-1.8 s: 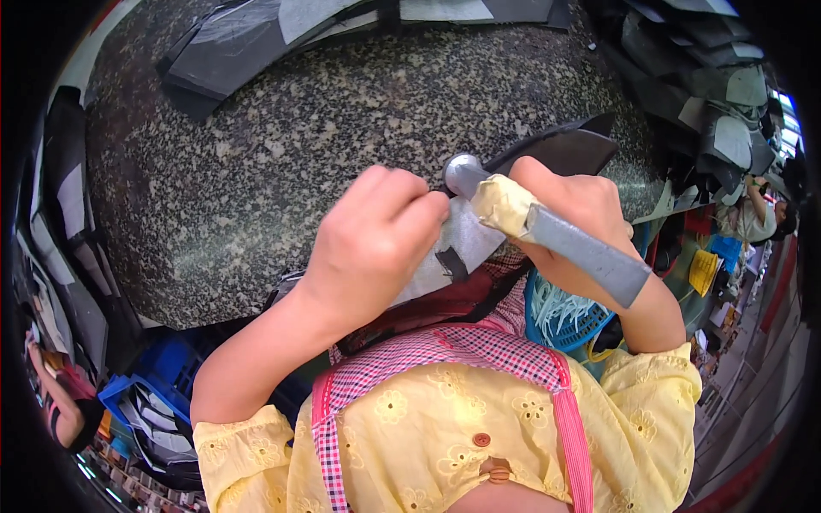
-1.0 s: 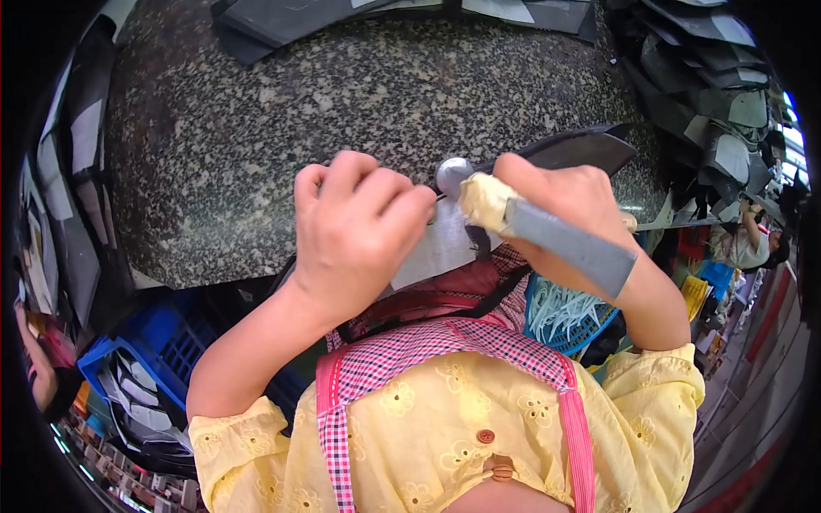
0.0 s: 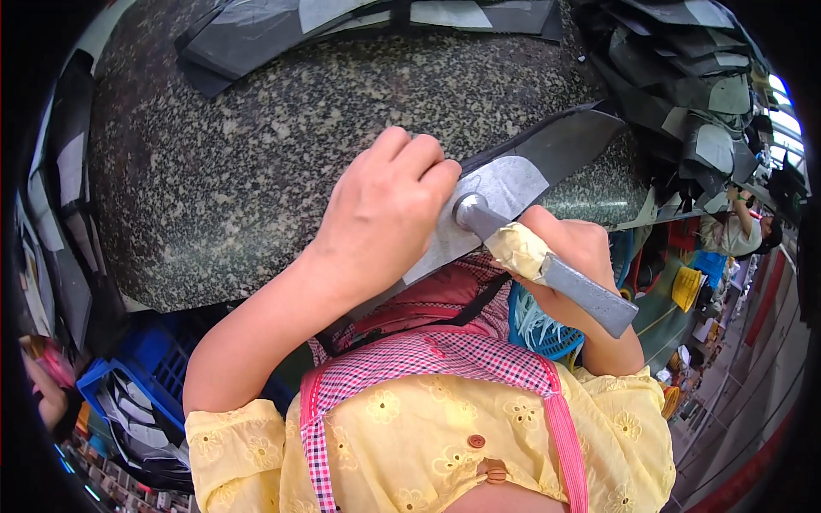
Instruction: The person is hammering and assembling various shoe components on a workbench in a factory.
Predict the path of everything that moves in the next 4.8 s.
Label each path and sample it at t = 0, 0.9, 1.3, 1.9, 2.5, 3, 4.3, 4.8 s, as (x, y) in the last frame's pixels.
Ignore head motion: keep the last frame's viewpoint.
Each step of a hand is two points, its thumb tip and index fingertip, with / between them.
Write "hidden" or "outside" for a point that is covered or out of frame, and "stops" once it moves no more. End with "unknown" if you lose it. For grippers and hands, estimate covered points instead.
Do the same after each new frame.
metal hammer with taped wooden handle: (520, 250) (522, 251) (520, 221) (489, 216) (495, 189) (483, 209) (417, 246) (439, 218)
black leather shoe upper with gray lining: (458, 221) (466, 218) (477, 220) (475, 234) (493, 218) (490, 224) (479, 208) (472, 211)
left hand: (439, 192)/(450, 169) (401, 216)/(415, 189) (404, 231)/(430, 208) (396, 239)/(419, 217) (396, 225)/(415, 204) (365, 229)/(385, 214) (334, 239)/(339, 217) (336, 249)/(336, 230)
right hand: (504, 257)/(524, 244) (493, 260)/(519, 248) (498, 234)/(509, 208) (480, 240)/(496, 208) (471, 227)/(509, 197) (469, 240)/(491, 205) (428, 263)/(435, 225) (415, 248)/(440, 218)

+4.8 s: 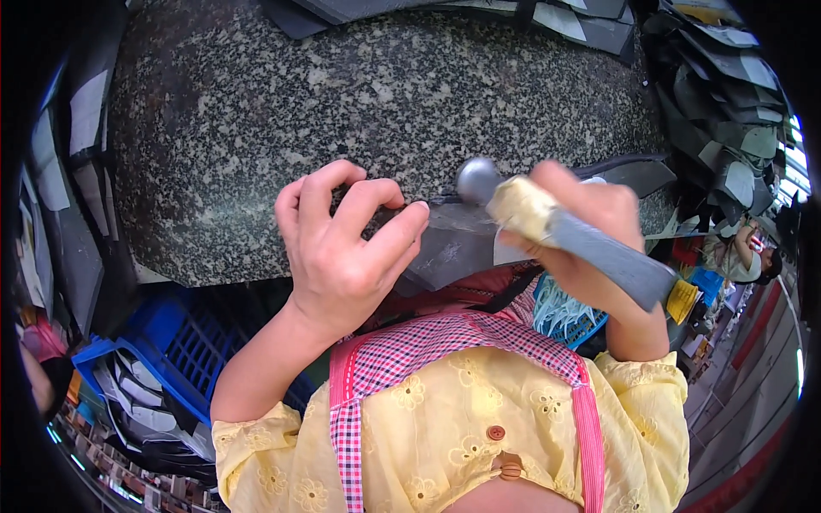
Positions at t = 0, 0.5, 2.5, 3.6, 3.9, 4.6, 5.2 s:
metal hammer with taped wooden handle: (527, 212) (487, 223) (603, 21) (643, 195) (604, 188) (638, 205) (593, 193)
black leather shoe upper with gray lining: (554, 209) (555, 209) outside outside stops
black leather shoe upper with gray lining: hidden hidden hidden (439, 243) (438, 244) (456, 252) (454, 262)
right hand: (498, 237)/(531, 213) (469, 248)/(500, 216) (591, 28)/(585, 19) (620, 207)/(633, 184) (594, 211)/(616, 191) (605, 203)/(622, 186) (585, 205)/(608, 193)

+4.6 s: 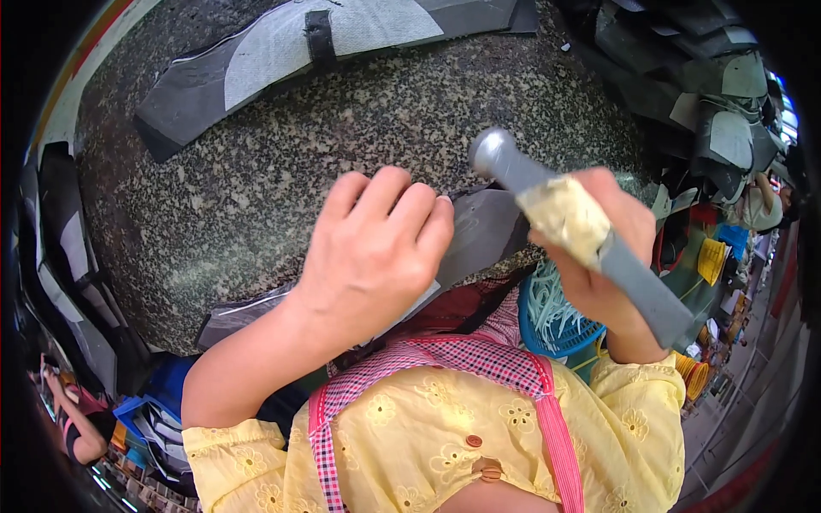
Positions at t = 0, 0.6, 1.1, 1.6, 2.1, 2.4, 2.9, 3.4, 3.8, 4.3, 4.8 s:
metal hammer with taped wooden handle: (566, 219) (507, 216) (500, 221) (541, 155) (527, 195) (525, 198) (523, 185) stops
black leather shoe upper with gray lining: (359, 310) (360, 320) (373, 321) (429, 257) (434, 256) (431, 256) (426, 259) (428, 260) (426, 259) (430, 256) (433, 254)
left hand: (414, 240)/(439, 209) (407, 248)/(420, 221) (387, 270)/(402, 249) (421, 212)/(435, 195) (420, 224)/(423, 197) (424, 219)/(409, 207) (412, 245)/(389, 206) (409, 246)/(397, 228) (395, 249)/(392, 233) (396, 243)/(391, 212) (396, 257)/(412, 238)
right hand: (521, 226)/(537, 201) (502, 230)/(522, 213) (492, 243)/(508, 227) (524, 186)/(548, 168) (502, 213)/(524, 194) (499, 213)/(523, 193) (492, 204)/(519, 188) stops

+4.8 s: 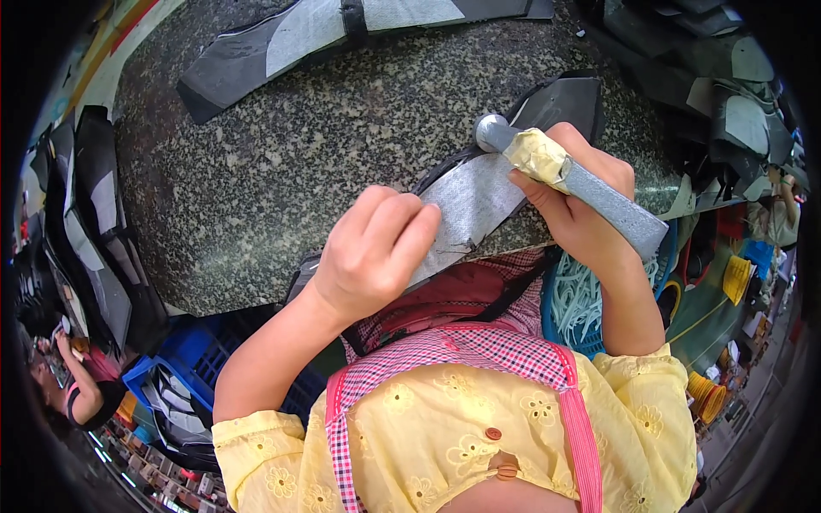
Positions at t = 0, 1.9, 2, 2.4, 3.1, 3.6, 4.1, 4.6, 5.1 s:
metal hammer with taped wooden handle: (540, 158) hidden (538, 162) (539, 162) (531, 156) (550, 155) (632, 155) (521, 139) (509, 135)
black leather shoe upper with gray lining: (453, 221) (451, 223) (452, 224) (454, 225) (461, 232) (465, 238) (540, 312) (447, 184) (433, 172)
left hand: (418, 226)/(434, 204) (415, 199)/(430, 151) (415, 196)/(437, 149) (417, 202)/(450, 161) (423, 223)/(419, 179) (422, 223)/(416, 211) (470, 350)/(502, 386) (430, 268)/(396, 230) (404, 228)/(384, 187)

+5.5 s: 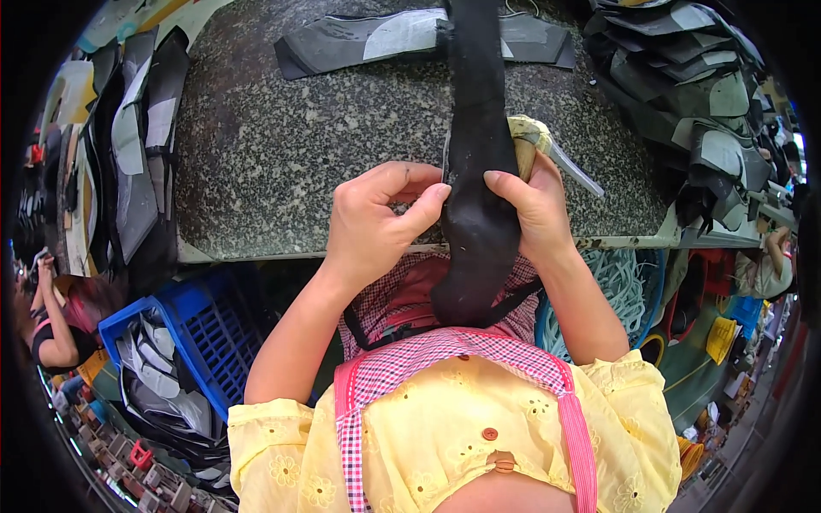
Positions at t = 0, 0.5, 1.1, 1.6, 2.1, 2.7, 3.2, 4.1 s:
metal hammer with taped wooden handle: (527, 136) (516, 132) (515, 130) (539, 128) (671, 159) (557, 229) (615, 231) (545, 200)
black leather shoe upper with gray lining: (480, 164) (459, 162) (459, 162) (487, 161) (527, 253) (486, 216) (492, 211) (483, 221)
left hand: (440, 191)/(434, 172) (411, 174)/(413, 176) (406, 162)/(405, 165) (408, 156)/(433, 151) (497, 245)/(471, 218) (480, 192)/(486, 172) (474, 206)/(488, 182) (446, 220)/(467, 195)
right hand: (484, 174)/(482, 140) (473, 176)/(474, 133) (473, 175)/(470, 133) (497, 167)/(484, 126) (664, 180)/(651, 161) (552, 239)/(556, 217) (561, 220)/(572, 190) (532, 215)/(545, 194)

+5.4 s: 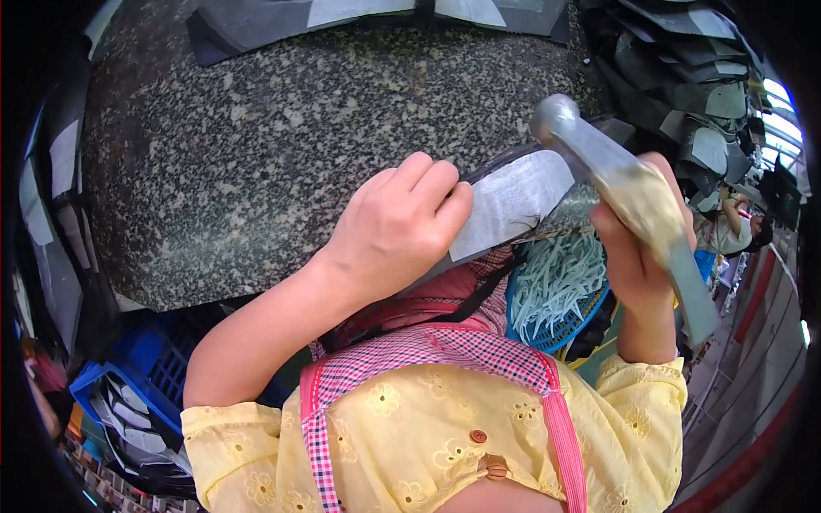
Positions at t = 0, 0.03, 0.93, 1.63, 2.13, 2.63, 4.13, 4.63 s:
metal hammer with taped wooden handle: (639, 205) (643, 222) (502, 220) (471, 224) (461, 225) (447, 244) (660, 238) (593, 109)
black leather shoe upper with gray lining: (511, 203) (513, 203) (525, 201) (516, 195) (514, 194) (507, 195) (404, 2) outside
left hand: (436, 215)/(461, 195) (439, 215)/(464, 196) (394, 222)/(416, 200) (361, 220)/(384, 202) (352, 218)/(359, 198) (357, 236)/(357, 209) (309, 102)/outside (398, 27)/outside
right hand: (567, 205)/(599, 177) (553, 214)/(582, 183) (510, 226)/(523, 206) (480, 245)/(481, 219) (470, 244)/(474, 213) (446, 262)/(461, 230) (612, 225)/(621, 208) (570, 137)/(559, 103)

